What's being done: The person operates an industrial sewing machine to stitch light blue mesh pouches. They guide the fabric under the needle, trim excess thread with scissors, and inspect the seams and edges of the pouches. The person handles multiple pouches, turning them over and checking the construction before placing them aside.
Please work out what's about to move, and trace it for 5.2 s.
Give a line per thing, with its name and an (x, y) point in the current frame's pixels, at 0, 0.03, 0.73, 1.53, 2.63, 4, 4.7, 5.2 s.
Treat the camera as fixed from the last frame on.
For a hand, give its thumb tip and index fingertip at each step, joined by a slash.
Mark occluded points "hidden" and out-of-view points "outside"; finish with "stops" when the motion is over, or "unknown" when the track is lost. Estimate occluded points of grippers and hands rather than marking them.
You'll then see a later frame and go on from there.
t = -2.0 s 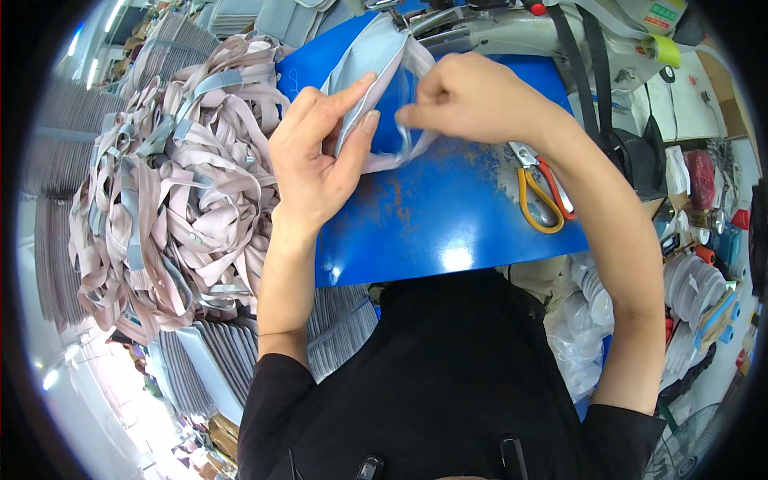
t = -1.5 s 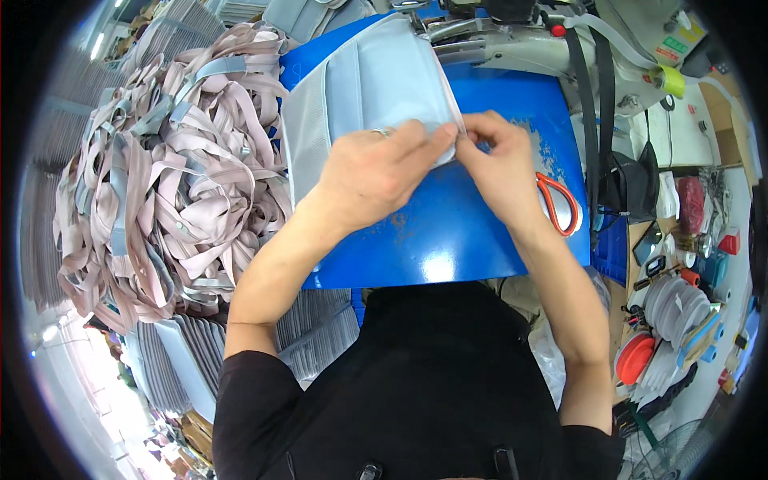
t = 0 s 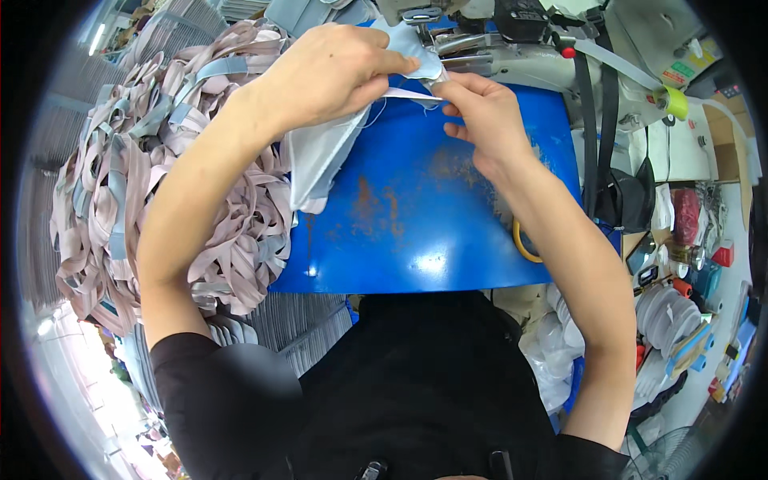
light blue and pink mesh pouch: (342, 114) (340, 115) (353, 136) (400, 154) (380, 138) (352, 77) (353, 85) (348, 121)
scissors with red and yellow handles: (526, 238) (526, 238) (526, 238) (526, 238) (526, 238) (526, 238) (526, 238) (520, 207)
left hand: (372, 78)/(413, 63) (375, 79)/(414, 63) (401, 85)/(414, 56) (390, 109)/(404, 73) (319, 149)/(300, 115) (288, 63)/(281, 38) (301, 109)/(297, 96) (309, 147)/(305, 136)
right hand: (430, 87)/(430, 82) (431, 88)/(430, 84) (429, 70)/(429, 73) (431, 113)/(427, 90) (518, 57)/(482, 67) (453, 87)/(444, 73) unknown

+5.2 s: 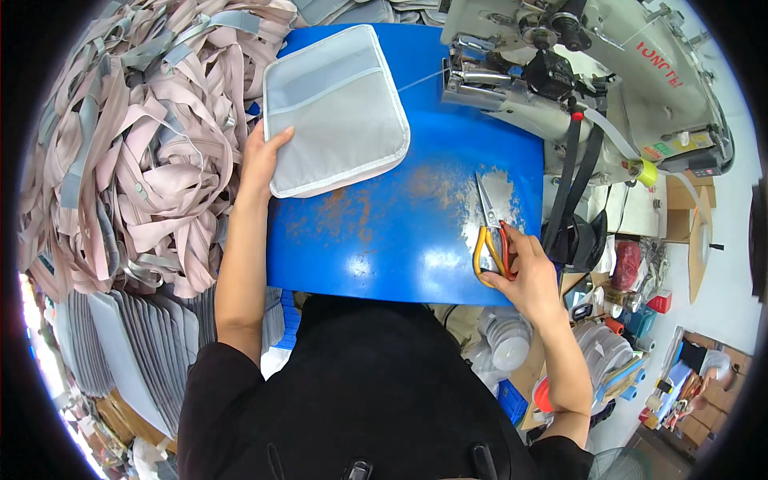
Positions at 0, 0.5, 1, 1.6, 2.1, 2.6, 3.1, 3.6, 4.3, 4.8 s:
light blue and pink mesh pouch: (336, 114) (334, 119) (370, 216) (348, 238) (348, 238) (348, 238) (351, 153) (371, 201) (397, 222) (374, 191)
light blue fabric panel: hidden hidden hidden (132, 369) (110, 369) (369, 274) (356, 234) (361, 271) (367, 279) (365, 200)
scissors with red and yellow handles: (492, 234) (442, 162) (499, 209) (492, 213) (516, 209) stops
left hand: (292, 129)/(289, 117) (284, 127)/(283, 113) (336, 281)/(370, 255) (117, 302)/(117, 288) (50, 286)/(51, 277) (295, 210)/(295, 216) (304, 155)/(304, 150) (301, 211)/(296, 205) (321, 226)/(313, 226) (366, 79)/(347, 71)
right hand: (502, 270)/(518, 223) (431, 180)/(446, 143) (501, 229)/(508, 192) (492, 211)/(488, 187) (359, 328)/(337, 259) (397, 232)/(405, 227) (384, 170)/(390, 165) (436, 221)/(439, 211) (454, 243)/(483, 237) (443, 203)/(444, 198)

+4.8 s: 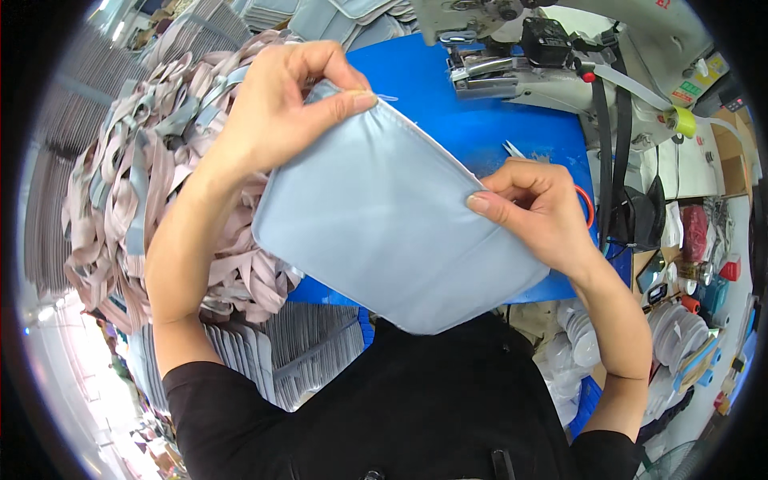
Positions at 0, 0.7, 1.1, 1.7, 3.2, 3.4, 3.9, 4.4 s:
light blue and pink mesh pouch: (402, 204) (399, 160) (405, 137) (407, 106) (394, 91) (385, 79) (390, 107) (408, 108)
light blue fabric panel: (396, 214) (399, 162) (404, 139) (408, 107) (388, 83) (379, 71) (374, 56) (383, 69)
left hand: (369, 104)/(351, 101) (436, 44)/(436, 36) (461, 33)/(468, 23) (400, 69)/(403, 41) (453, 123)/(467, 116) (449, 98)/(463, 91) (410, 89)/(411, 86) (374, 63)/(387, 57)
right hand: (475, 203)/(478, 198) (464, 124)/(459, 136) (470, 104)/(462, 114) (471, 90)/(462, 94) (468, 111)/(458, 111) (461, 89)/(455, 93) (455, 78)/(457, 87) (457, 79)/(456, 89)

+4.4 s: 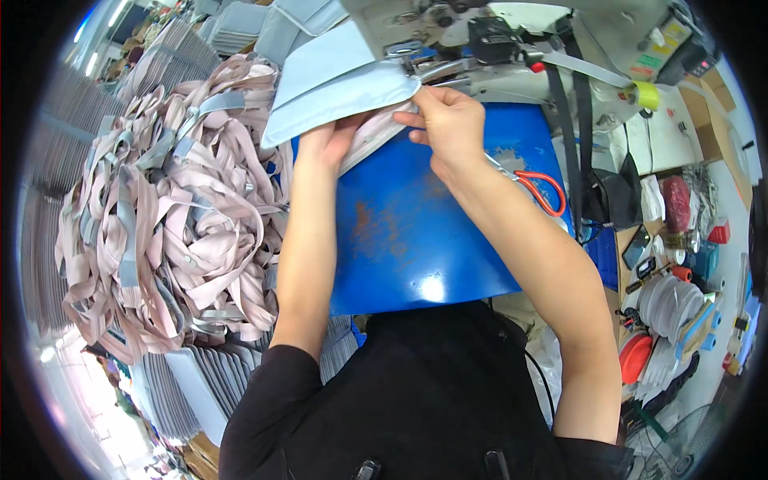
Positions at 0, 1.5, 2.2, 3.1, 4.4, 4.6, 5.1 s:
light blue and pink mesh pouch: (366, 120) (355, 155) (384, 184) (360, 136) (365, 158) (351, 158) (338, 169)
light blue fabric panel: (338, 86) (365, 83) (333, 137) (355, 125) (382, 83) (372, 90) (355, 78)
left hand: (330, 81)/(343, 73) (339, 106)/(365, 92) (408, 133)/(412, 95) (409, 163)/(424, 142) (382, 136)/(408, 98) (334, 111)/(389, 81) (349, 104)/(388, 80)
right hand: (408, 87)/(409, 96) (408, 107)/(404, 100) (413, 110)/(410, 96) (425, 139)/(414, 135) (410, 123)/(401, 107) (411, 121)/(404, 105) (409, 105)/(406, 98)

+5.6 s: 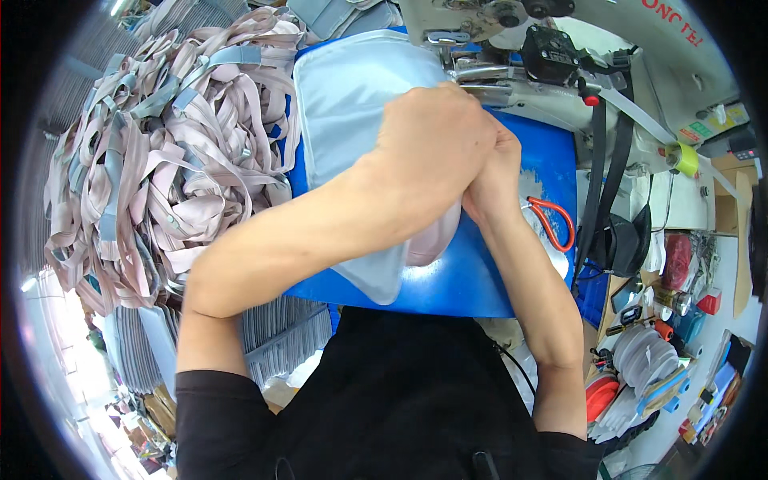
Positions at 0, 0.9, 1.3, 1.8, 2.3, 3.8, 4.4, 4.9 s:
light blue and pink mesh pouch: (384, 168) (382, 162) (374, 101) (380, 103) (364, 120) (370, 138) (349, 85) (346, 100)
light blue fabric panel: (366, 150) (382, 162) (374, 99) (383, 71) (379, 69) (370, 138) (344, 78) (344, 74)
left hand: (447, 136)/(447, 112) (446, 239)/(463, 229) (436, 162)/(459, 148) (340, 110)/(402, 74) (350, 94)/(410, 86) (437, 184)/(454, 165) (423, 99)/(459, 78) (371, 104)/(436, 93)
right hand: (452, 119)/(447, 105) (460, 205)/(449, 185) (451, 134)/(441, 117) (433, 93)/(441, 91) (447, 127)/(445, 105) (460, 175)/(450, 163) (448, 100)/(440, 92) (438, 120)/(442, 101)

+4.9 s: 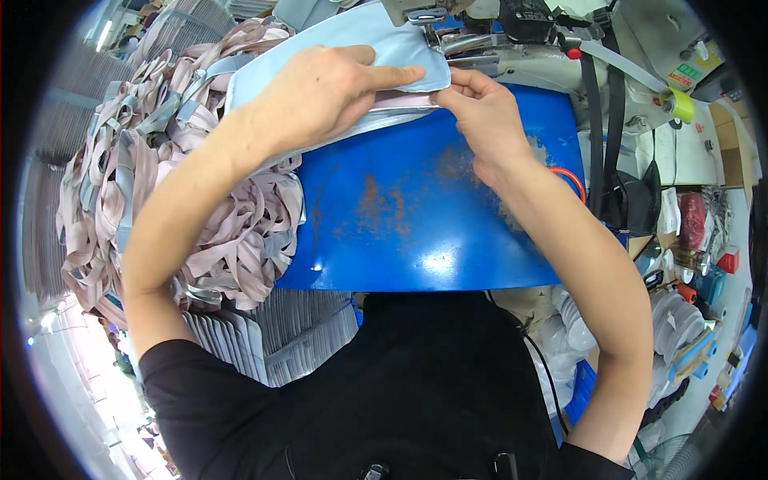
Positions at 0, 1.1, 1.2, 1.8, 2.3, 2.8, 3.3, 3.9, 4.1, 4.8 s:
light blue and pink mesh pouch: (342, 90) (314, 129) (320, 136) (389, 146) (388, 148) (375, 136) (381, 140) (361, 90) (361, 76) (361, 89)
light blue fabric panel: (336, 66) (314, 123) (320, 130) (389, 146) (388, 148) (375, 136) (381, 140) (361, 90) (361, 72) (359, 86)
left hand: (366, 90)/(426, 70) (407, 90)/(425, 61) (417, 94)/(425, 67) (400, 112)/(392, 66) (304, 136)/(303, 115) (294, 120)/(292, 96) (316, 156)/(296, 126) (285, 87)/(276, 67) (288, 68)/(280, 54) (314, 129)/(309, 111)
right hand: (433, 98)/(435, 81) (438, 67)/(440, 71) (435, 67)/(441, 71) (441, 112)/(445, 100) (453, 82)/(435, 75) (565, 51)/(540, 62) (468, 153)/(459, 129) (454, 82)/(436, 71) (488, 80)/(484, 68) unknown

